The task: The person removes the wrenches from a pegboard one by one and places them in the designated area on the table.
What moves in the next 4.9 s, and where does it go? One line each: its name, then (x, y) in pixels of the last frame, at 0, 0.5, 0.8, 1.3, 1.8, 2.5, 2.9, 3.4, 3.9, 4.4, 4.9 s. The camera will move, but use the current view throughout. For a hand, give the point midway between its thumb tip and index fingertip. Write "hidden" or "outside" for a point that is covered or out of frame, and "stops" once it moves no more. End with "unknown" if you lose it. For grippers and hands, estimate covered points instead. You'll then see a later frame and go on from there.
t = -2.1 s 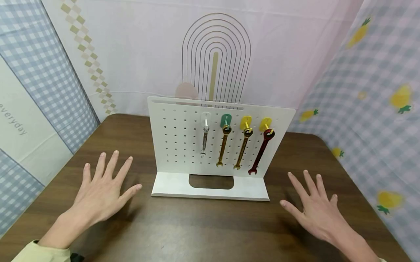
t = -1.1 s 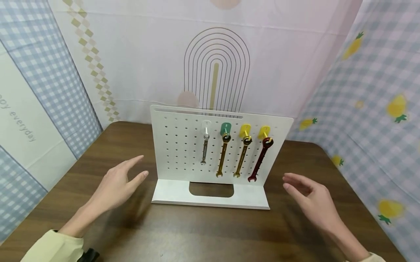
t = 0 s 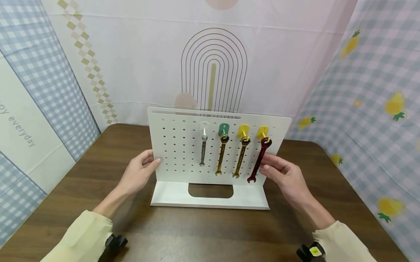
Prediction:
red combination wrench: (259, 160) (259, 160) (259, 161) (258, 162) (261, 167) (263, 172) (264, 172) (265, 172) (270, 172) (275, 174) (282, 177)
right hand: (263, 161) (259, 159) (256, 159) (256, 160) (257, 161) (260, 163) (261, 161) (263, 160) (269, 162) (275, 165) (280, 168)

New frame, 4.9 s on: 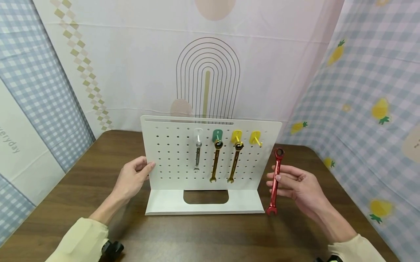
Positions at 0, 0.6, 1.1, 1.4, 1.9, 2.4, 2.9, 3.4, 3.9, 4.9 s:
red combination wrench: (276, 181) (282, 184) (289, 186) (292, 189) (297, 191) (301, 193) (304, 195) (307, 196) (309, 197) (311, 200)
right hand: (274, 172) (281, 174) (288, 176) (291, 178) (297, 179) (300, 181) (303, 182) (305, 183) (306, 186) (306, 191)

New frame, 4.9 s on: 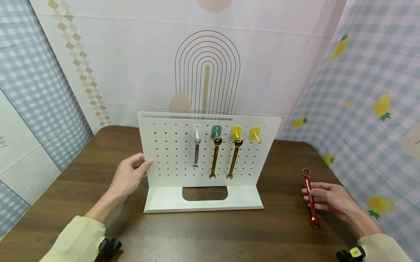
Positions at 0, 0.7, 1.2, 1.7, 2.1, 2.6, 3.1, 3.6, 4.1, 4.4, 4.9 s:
right hand: (305, 188) (306, 189) (307, 189) (309, 189) (311, 188) (310, 188) (310, 189) (313, 186) (310, 181) (306, 179) (300, 177)

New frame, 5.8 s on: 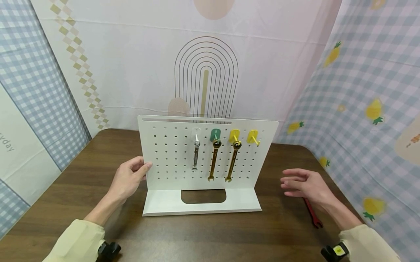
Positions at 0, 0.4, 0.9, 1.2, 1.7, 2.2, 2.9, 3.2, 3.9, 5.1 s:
right hand: (283, 177) (279, 176) (272, 176) (269, 175) (264, 173) (258, 171) (249, 166) (246, 164) (241, 163) (238, 162)

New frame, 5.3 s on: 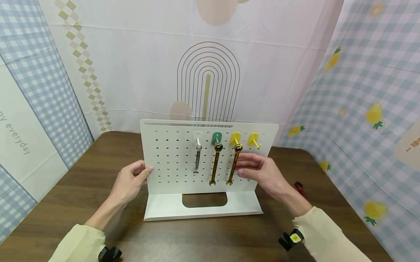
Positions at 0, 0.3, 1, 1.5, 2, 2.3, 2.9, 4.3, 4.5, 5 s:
gold combination wrench: (234, 164) (234, 164) (234, 166) (234, 168) (234, 169) (234, 170) (235, 171) (240, 177) stops

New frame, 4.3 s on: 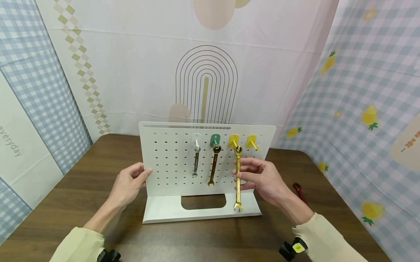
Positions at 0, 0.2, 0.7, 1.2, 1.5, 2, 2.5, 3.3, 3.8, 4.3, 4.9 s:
gold combination wrench: (238, 178) (239, 178) (238, 176) (242, 178) (245, 180) (250, 183) (257, 185) (265, 189) (270, 190) (275, 192) (280, 194)
right hand: (236, 169) (236, 169) (236, 166) (239, 169) (243, 172) (248, 176) (254, 179) (263, 181) (268, 182) (273, 183) (278, 185)

